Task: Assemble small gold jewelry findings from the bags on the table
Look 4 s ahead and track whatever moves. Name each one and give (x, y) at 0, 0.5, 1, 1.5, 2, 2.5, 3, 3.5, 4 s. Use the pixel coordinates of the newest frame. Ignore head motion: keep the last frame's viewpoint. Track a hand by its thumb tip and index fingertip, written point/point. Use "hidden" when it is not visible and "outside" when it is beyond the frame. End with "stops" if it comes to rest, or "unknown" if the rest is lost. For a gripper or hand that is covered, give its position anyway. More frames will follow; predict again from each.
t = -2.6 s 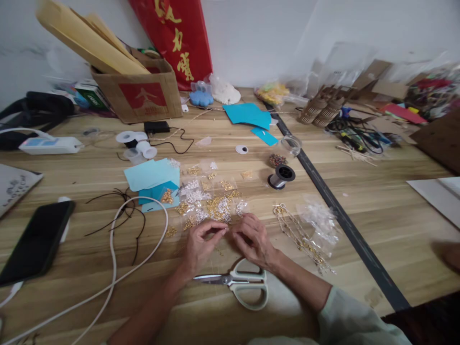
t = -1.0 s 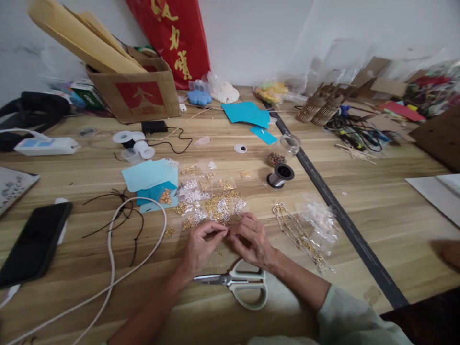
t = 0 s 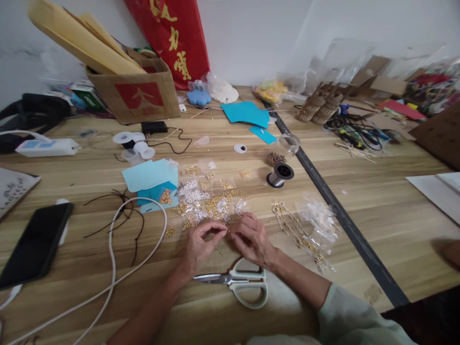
thin wire strand with gold beads: (218, 252) (218, 252) (218, 252) (217, 251) (217, 250) (215, 248) (210, 245) (212, 247) (214, 247)
left hand: (225, 231)/(227, 233) (223, 228)/(223, 231) (224, 228)/(224, 233) (222, 228)/(223, 233) (216, 225)/(218, 224) (215, 224)/(216, 223) (205, 217)/(206, 216) (210, 219)/(212, 220) (214, 223)/(217, 225)
right hand: (233, 235)/(231, 238) (229, 239)/(230, 231) (231, 235)/(227, 234) (231, 233)/(227, 233) (237, 229)/(232, 231) (243, 219)/(242, 220) (244, 219)/(244, 223) (238, 226)/(237, 227) (241, 224)/(239, 228)

